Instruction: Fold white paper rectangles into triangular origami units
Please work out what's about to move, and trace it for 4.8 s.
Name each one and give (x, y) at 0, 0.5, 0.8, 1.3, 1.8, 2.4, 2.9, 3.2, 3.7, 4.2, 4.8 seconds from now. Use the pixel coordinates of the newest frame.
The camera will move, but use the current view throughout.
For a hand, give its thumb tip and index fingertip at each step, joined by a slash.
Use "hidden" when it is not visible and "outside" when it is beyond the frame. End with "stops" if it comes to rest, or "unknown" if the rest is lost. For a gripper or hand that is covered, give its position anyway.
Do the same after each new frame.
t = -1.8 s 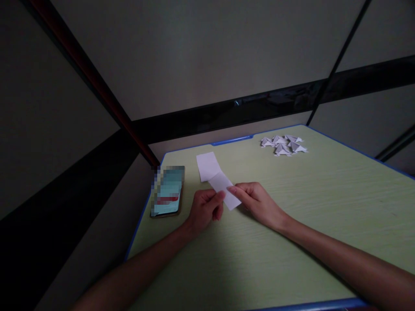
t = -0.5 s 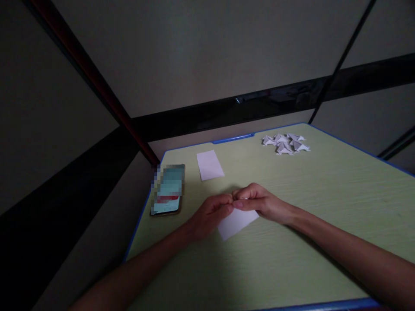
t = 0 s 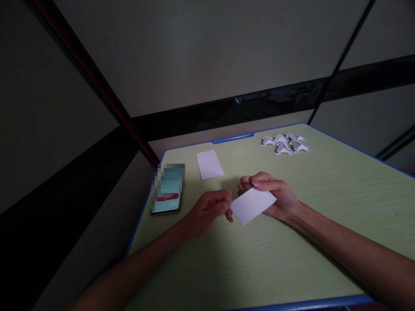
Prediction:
white paper sheet: (253, 206) (231, 191) (237, 187) (237, 189) (236, 192) (211, 177) (241, 191) (244, 189) (238, 187) (238, 188) (236, 191)
left hand: (232, 202)/(226, 216) (216, 183)/(225, 190) (217, 182)/(229, 192) (236, 178)/(232, 186) (233, 176)/(229, 192) (207, 170)/(211, 185) (241, 185)/(239, 191) (223, 177)/(225, 185) (232, 177)/(231, 184) (230, 178)/(230, 188) (227, 175)/(222, 188)
right hand: (251, 185)/(265, 198) (241, 180)/(247, 195) (240, 179)/(242, 189) (236, 182)/(241, 190) (236, 184)/(243, 192) (249, 182)/(254, 188) (240, 184)/(248, 193) (245, 176)/(257, 188) (239, 181)/(244, 190) (239, 182)/(243, 191) (239, 182)/(259, 195)

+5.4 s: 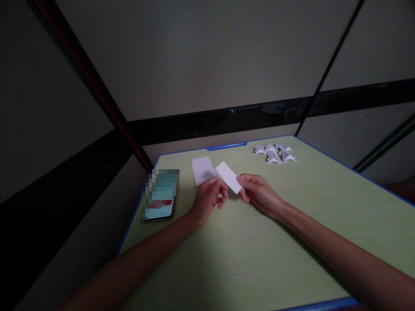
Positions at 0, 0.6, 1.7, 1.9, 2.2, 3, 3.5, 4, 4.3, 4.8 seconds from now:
white paper sheet: (229, 177) (230, 195) (235, 201) (232, 194) (229, 183) (229, 190) (231, 194) (232, 195) (232, 196) (233, 191)
left hand: (221, 180)/(224, 190) (232, 197)/(231, 207) (238, 205)/(238, 206) (231, 198)/(235, 197) (220, 184)/(218, 187) (229, 189)/(219, 182) (233, 197)/(230, 197) (240, 204)/(230, 200) (240, 205)/(230, 200) (228, 192)/(225, 185)
right hand: (237, 178)/(241, 191) (231, 193)/(239, 195) (235, 197)/(237, 201) (237, 190)/(238, 193) (236, 181)/(241, 188) (230, 192)/(233, 195) (232, 194)/(233, 199) (234, 196)/(235, 200) (233, 196)/(232, 199) (236, 191)/(240, 191)

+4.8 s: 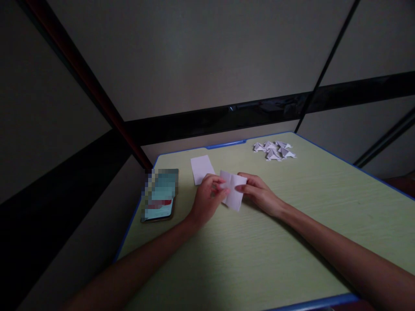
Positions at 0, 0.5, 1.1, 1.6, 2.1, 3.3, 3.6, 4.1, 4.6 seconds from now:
white paper sheet: (232, 190) (231, 193) (222, 188) (232, 189) (234, 186) stops
left hand: (228, 191)/(224, 184) (232, 197)/(226, 192) (221, 183)/(220, 191) (227, 186)/(232, 194) (232, 190)/(236, 189) (229, 187)/(233, 192) (228, 186)/(233, 191) (227, 184)/(229, 193) (227, 185)/(230, 193)
right hand: (235, 190)/(240, 190) (234, 183)/(240, 184) (230, 207)/(228, 205) (234, 183)/(235, 189) (238, 179)/(239, 184) (238, 177)/(242, 184) stops

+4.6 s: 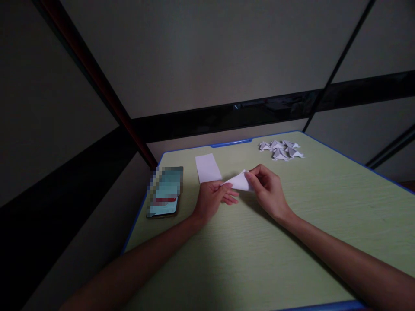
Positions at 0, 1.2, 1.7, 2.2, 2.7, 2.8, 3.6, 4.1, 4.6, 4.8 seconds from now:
white paper sheet: (240, 182) (237, 187) (239, 183) (243, 180) (237, 191) (236, 190) (230, 181) (233, 185) stops
left hand: (232, 183)/(235, 192) (235, 188)/(238, 198) (236, 190)/(238, 196) (232, 186)/(236, 195) (238, 190)/(239, 202) (236, 189)/(238, 199) (227, 180)/(230, 190) (238, 191)/(239, 191) (238, 188)/(242, 188) (237, 186)/(241, 187)
right hand: (246, 174)/(249, 181) (234, 184)/(241, 186) (241, 178)/(250, 181) (245, 174)/(254, 178) (235, 187)/(243, 185) (236, 188)/(242, 182) (242, 178)/(252, 168) (244, 173)/(255, 166) (237, 177)/(242, 190) (235, 181)/(241, 190)

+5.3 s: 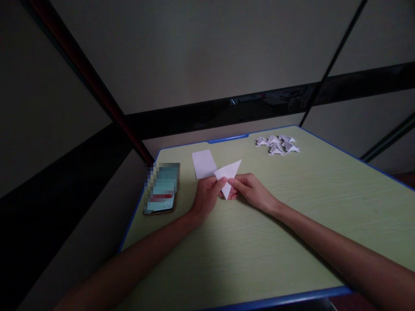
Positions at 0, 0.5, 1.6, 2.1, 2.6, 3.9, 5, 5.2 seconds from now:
white paper sheet: (226, 176) (229, 178) (233, 182) (233, 183) (263, 163) (231, 187) (234, 191) (233, 191)
left hand: (228, 178)/(231, 187) (230, 179)/(228, 191) (243, 201)/(241, 205) (240, 192)/(242, 198) (241, 194)/(239, 202) (230, 182)/(231, 184) (233, 183)/(234, 184) (233, 182)/(235, 185)
right hand: (224, 183)/(227, 193) (222, 194)/(225, 193) (250, 159)/(256, 166) (230, 180)/(237, 190) (257, 152)/(257, 165) (234, 187)/(238, 193) (233, 183)/(241, 190) (233, 183)/(241, 190)

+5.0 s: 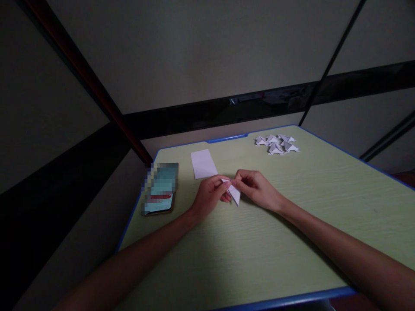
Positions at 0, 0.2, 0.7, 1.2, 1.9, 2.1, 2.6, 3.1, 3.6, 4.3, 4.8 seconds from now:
white paper sheet: (232, 191) (232, 191) (232, 192) (232, 192) (229, 191) (227, 184) (229, 184) (227, 183) (230, 179) (228, 176) (234, 180)
left hand: (232, 183)/(233, 184) (231, 182)/(234, 185) (230, 182)/(232, 189) (230, 182)/(231, 190) (224, 180)/(226, 191) (221, 177)/(226, 185) (224, 177)/(231, 181) (222, 175)/(228, 181) (222, 176)/(225, 185) (220, 176)/(223, 183) (230, 183)/(231, 194)
right hand: (231, 182)/(239, 190) (232, 183)/(239, 190) (232, 184)/(239, 191) (232, 183)/(238, 191) (228, 186)/(236, 190) (230, 182)/(231, 176) (229, 182)/(233, 184) (227, 180)/(234, 184) (228, 176)/(234, 187) (228, 177)/(233, 182) (233, 174)/(241, 184)

